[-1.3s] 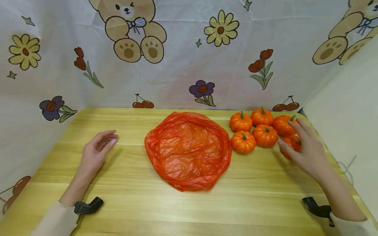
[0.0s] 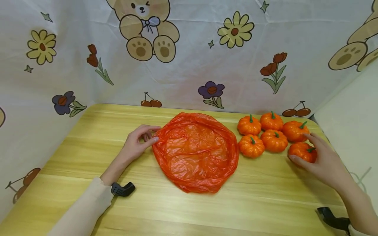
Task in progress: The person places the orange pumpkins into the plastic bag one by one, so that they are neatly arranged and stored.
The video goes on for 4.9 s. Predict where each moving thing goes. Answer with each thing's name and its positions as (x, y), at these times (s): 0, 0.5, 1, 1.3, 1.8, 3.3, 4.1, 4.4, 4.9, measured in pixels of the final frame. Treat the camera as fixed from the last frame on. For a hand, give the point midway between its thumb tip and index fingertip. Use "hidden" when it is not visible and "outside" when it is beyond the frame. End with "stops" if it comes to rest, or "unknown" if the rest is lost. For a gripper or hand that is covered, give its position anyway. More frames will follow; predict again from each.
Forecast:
small orange pumpkin: (302, 153) (303, 153) (303, 153) (303, 153) (303, 154) (271, 122) (239, 104) (229, 98) (213, 104)
left hand: (160, 133) (162, 135) (164, 136) (168, 135) stops
right hand: (301, 146) (303, 150) (304, 150) (304, 150) (304, 150) (271, 118) (238, 101) (227, 96) (212, 103)

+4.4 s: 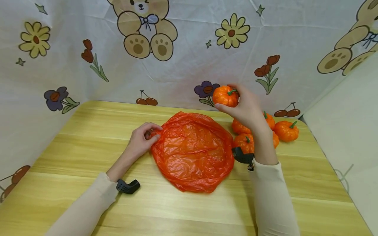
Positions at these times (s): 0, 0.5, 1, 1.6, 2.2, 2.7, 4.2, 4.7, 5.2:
small orange pumpkin: (226, 97) (209, 103) (194, 115) (187, 124) (188, 126) stops
right hand: (224, 95) (208, 102) (192, 115) (186, 124) (188, 118) (189, 117) (294, 117) (294, 124) (290, 128)

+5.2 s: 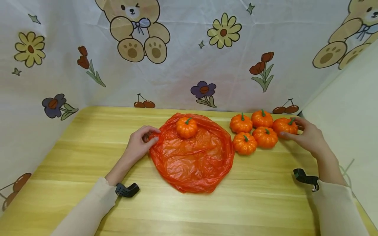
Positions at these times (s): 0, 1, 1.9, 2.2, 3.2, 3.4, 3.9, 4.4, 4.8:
small orange pumpkin: (285, 128) (288, 121) (276, 115) (266, 115) (209, 108) (200, 104) (183, 110) (171, 128) (169, 136)
right hand: (288, 125) (292, 119) (280, 113) (270, 112) (211, 106) (201, 102) (184, 108) (171, 126) (169, 136)

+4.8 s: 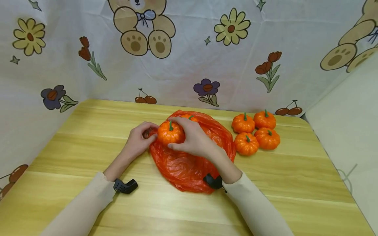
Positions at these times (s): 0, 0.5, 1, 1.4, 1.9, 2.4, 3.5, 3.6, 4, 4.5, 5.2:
right hand: (171, 133) (170, 141) (169, 141) (169, 138) (185, 124) (210, 117) (277, 124) (282, 126) (281, 130) (274, 135) (272, 138)

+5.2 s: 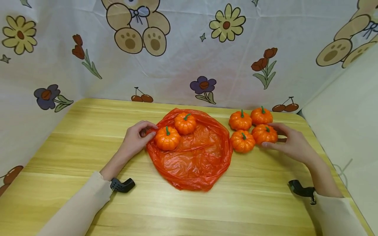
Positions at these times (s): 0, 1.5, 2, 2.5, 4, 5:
small orange pumpkin: (265, 135) (253, 127) (241, 129) (223, 134) (177, 162) (175, 161)
right hand: (269, 135) (257, 127) (244, 129) (226, 135) (180, 161) (181, 163)

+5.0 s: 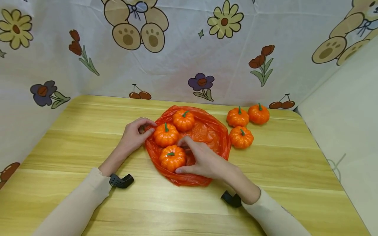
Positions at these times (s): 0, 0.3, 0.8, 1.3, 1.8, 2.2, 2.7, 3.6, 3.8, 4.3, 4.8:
right hand: (179, 159) (183, 152) (199, 137) (229, 123) (256, 123) (260, 126) (250, 134) (244, 139) (244, 139) (244, 140) (246, 136)

